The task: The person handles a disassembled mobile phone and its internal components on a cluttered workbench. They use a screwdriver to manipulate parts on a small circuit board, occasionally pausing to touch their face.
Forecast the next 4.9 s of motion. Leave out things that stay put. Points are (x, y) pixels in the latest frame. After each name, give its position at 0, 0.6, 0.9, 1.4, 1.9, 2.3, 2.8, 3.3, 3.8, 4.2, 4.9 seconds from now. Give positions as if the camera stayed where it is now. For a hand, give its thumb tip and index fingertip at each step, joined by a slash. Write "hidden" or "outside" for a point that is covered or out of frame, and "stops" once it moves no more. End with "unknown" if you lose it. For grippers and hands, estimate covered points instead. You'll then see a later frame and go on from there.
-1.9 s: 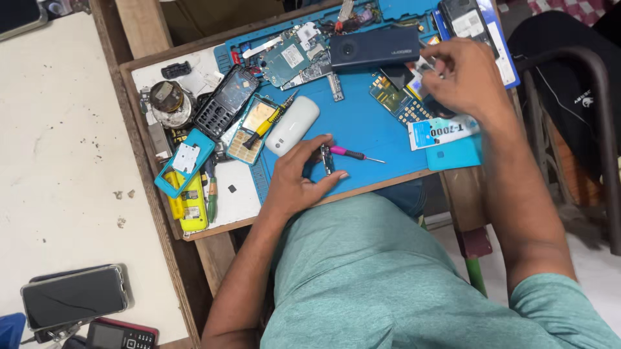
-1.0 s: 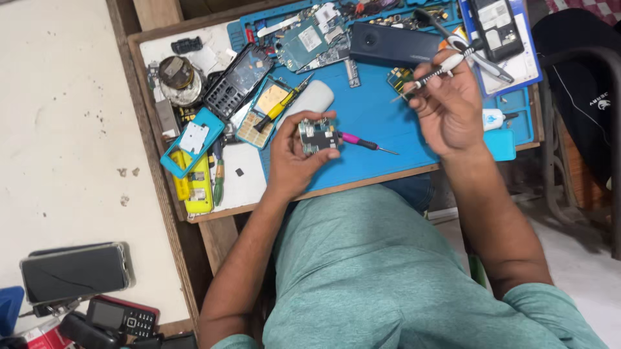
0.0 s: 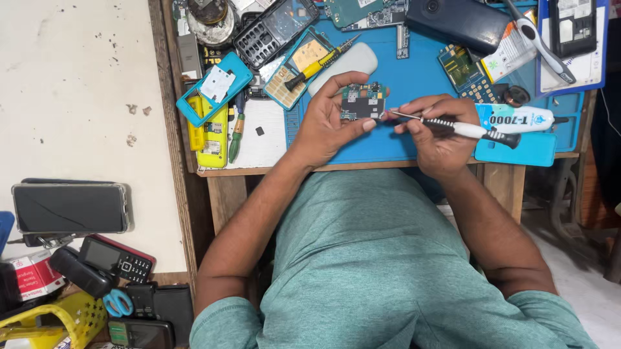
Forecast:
small green circuit board: (362, 102) (367, 105) (366, 104) (357, 98) (354, 96) (355, 94) (350, 91) (345, 85) (342, 74) (347, 79) (344, 92)
black and white screwdriver: (458, 128) (455, 139) (451, 140) (440, 129) (439, 115) (442, 111) (437, 116) (430, 96) (427, 86) (427, 86) (423, 78)
left hand: (375, 124)/(369, 77) (373, 126)/(375, 82) (374, 126)/(373, 81) (372, 117)/(363, 76) (369, 114)/(361, 73) (370, 113)/(359, 70) (367, 109)/(354, 69) (359, 104)/(347, 65) (358, 95)/(344, 49) (346, 78)/(354, 65) (344, 92)/(353, 86)
right hand: (414, 120)/(432, 109) (405, 133)/(422, 120) (402, 130)/(417, 119) (394, 118)/(413, 112) (397, 110)/(413, 102) (398, 107)/(415, 98) (391, 107)/(412, 99) (390, 95)/(404, 87) (386, 87)/(398, 78) (385, 87)/(388, 79) (379, 91)/(384, 88)

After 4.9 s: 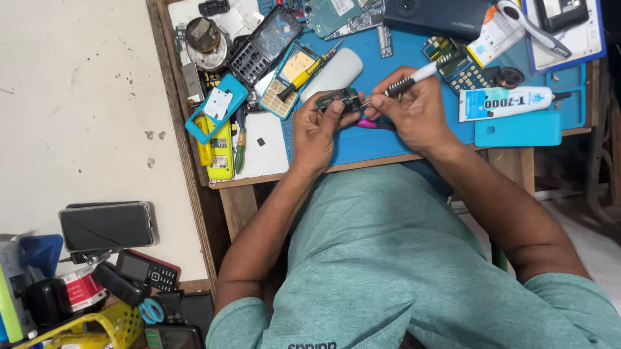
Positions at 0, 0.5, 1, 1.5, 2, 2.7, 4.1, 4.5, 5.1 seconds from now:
black and white screwdriver: (413, 79) (411, 77) (402, 73) (420, 84) (414, 88) (416, 88) (414, 85) (419, 94) (417, 117)
left hand: (339, 101)/(348, 95) (343, 105)/(351, 99) (345, 106)/(352, 102) (338, 100)/(347, 88) (341, 101)/(347, 90) (338, 100)/(345, 93) (338, 99)/(342, 85) (345, 102)/(348, 85) (346, 105)/(342, 81)
right hand: (373, 96)/(378, 93) (374, 99)/(379, 95) (372, 100)/(375, 97) (377, 101)/(381, 95) (373, 106)/(378, 102) (375, 102)/(380, 99) (377, 98)/(380, 96) (376, 103)/(383, 98) (372, 110)/(383, 106)

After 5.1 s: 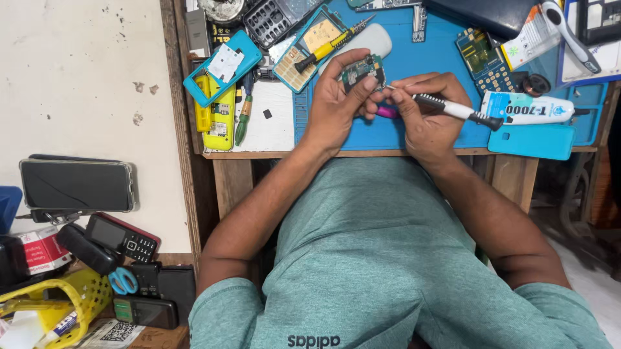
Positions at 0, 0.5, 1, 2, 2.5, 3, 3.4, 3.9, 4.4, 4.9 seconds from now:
small green circuit board: (363, 75) (372, 78) (370, 82) (370, 77) (370, 76) (370, 77) (370, 77) (367, 76) (368, 76) (373, 85)
black and white screwdriver: (446, 106) (453, 77) (455, 74) (447, 73) (453, 75) (458, 87) (461, 101) (457, 113) (456, 114) (465, 111)
left hand: (372, 81)/(368, 53) (378, 91)/(374, 51) (380, 92)/(377, 58) (378, 86)/(378, 55) (375, 82)/(380, 56) (372, 81)/(382, 58) (370, 82)/(381, 58) (375, 88)/(371, 51) (376, 89)/(371, 51) (385, 94)/(381, 56)
right hand: (398, 91)/(412, 88) (416, 84)/(422, 80) (410, 87)/(418, 83) (412, 81)/(414, 80) (410, 82)/(416, 77) (408, 86)/(420, 79) (408, 91)/(422, 84) (407, 97)/(421, 91) (407, 95)/(420, 91) (412, 96)/(427, 92)

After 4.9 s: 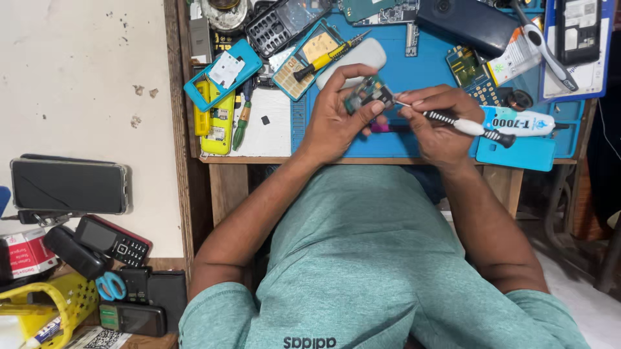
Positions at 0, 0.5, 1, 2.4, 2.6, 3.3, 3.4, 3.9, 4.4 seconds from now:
small green circuit board: (369, 95) (373, 102) (373, 104) (376, 111) (379, 111) (366, 109) (367, 109) (370, 110) (373, 107)
black and white screwdriver: (456, 122) (452, 134) (435, 152) (429, 163) (444, 152) (484, 113) (478, 122) (456, 134) (426, 160)
left hand: (381, 104)/(376, 68) (383, 106)/(388, 93) (381, 107)/(387, 97) (383, 113)/(389, 103) (385, 114)/(391, 103) (368, 110)/(376, 100) (369, 112)/(377, 101) (373, 112)/(380, 101) (374, 109)/(383, 99)
right hand: (406, 107)/(420, 103) (404, 111)/(418, 111) (394, 116)/(409, 119) (392, 118)/(407, 123) (398, 119)/(411, 119) (426, 110)/(434, 103) (419, 116)/(427, 110) (403, 116)/(407, 114) (391, 119)/(399, 120)

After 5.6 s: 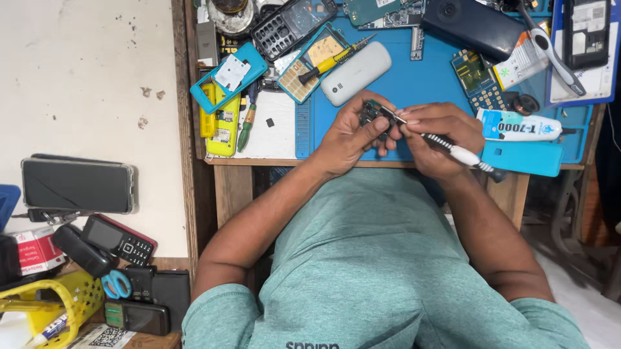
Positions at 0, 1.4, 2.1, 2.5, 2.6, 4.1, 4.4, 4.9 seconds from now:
small green circuit board: (376, 116) (376, 113) (372, 109) (371, 123) (369, 124) (387, 126) stops
black and white screwdriver: (452, 148) (430, 165) (443, 170) (439, 155) (435, 156) (433, 156) (434, 151) (434, 149)
left hand: (383, 119)/(389, 110) (384, 117)/(390, 106) (380, 112)/(389, 90) (377, 115)/(395, 95) (376, 116)/(395, 99) (380, 123)/(406, 107) (376, 128)/(405, 101) (375, 129)/(396, 93)
right hand: (404, 125)/(413, 125) (390, 127)/(401, 128) (404, 127)/(409, 130) (410, 117)/(407, 112) (405, 119)/(403, 114) (399, 127)/(406, 117) (402, 122)/(407, 114) (406, 119)/(406, 111)

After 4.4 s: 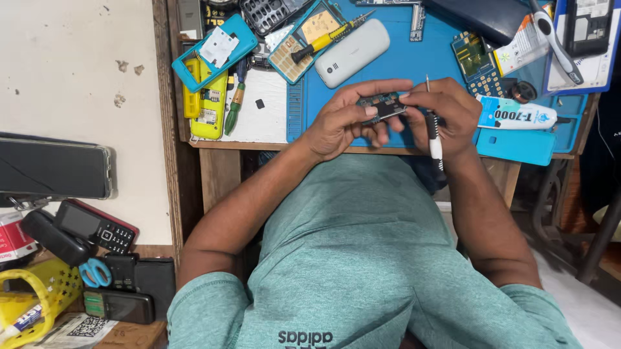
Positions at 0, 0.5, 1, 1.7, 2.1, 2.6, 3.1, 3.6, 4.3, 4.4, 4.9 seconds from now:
small green circuit board: (383, 107) (381, 107) (379, 104) (387, 101) (390, 87) (389, 80) (388, 83) (382, 84) (392, 94) stops
black and white screwdriver: (434, 135) (433, 134) (431, 137) (428, 127) (429, 121) (428, 131) (433, 131) (426, 134) (435, 127) stops
left hand: (374, 109)/(405, 82) (373, 111)/(397, 71) (364, 99)/(393, 63) (368, 92)/(398, 70) (373, 89)/(389, 56) (392, 105)/(383, 46) (394, 111)/(366, 43) (397, 110)/(370, 38) (398, 120)/(396, 64) (398, 119)/(396, 65) (395, 111)/(397, 69)
right hand: (401, 104)/(407, 95) (405, 101)/(405, 92) (400, 103)/(402, 96) (405, 97)/(406, 82) (416, 88)/(415, 71) (405, 95)/(410, 86) (412, 90)/(414, 84) (401, 98)/(408, 90) (418, 86)/(418, 81) stops

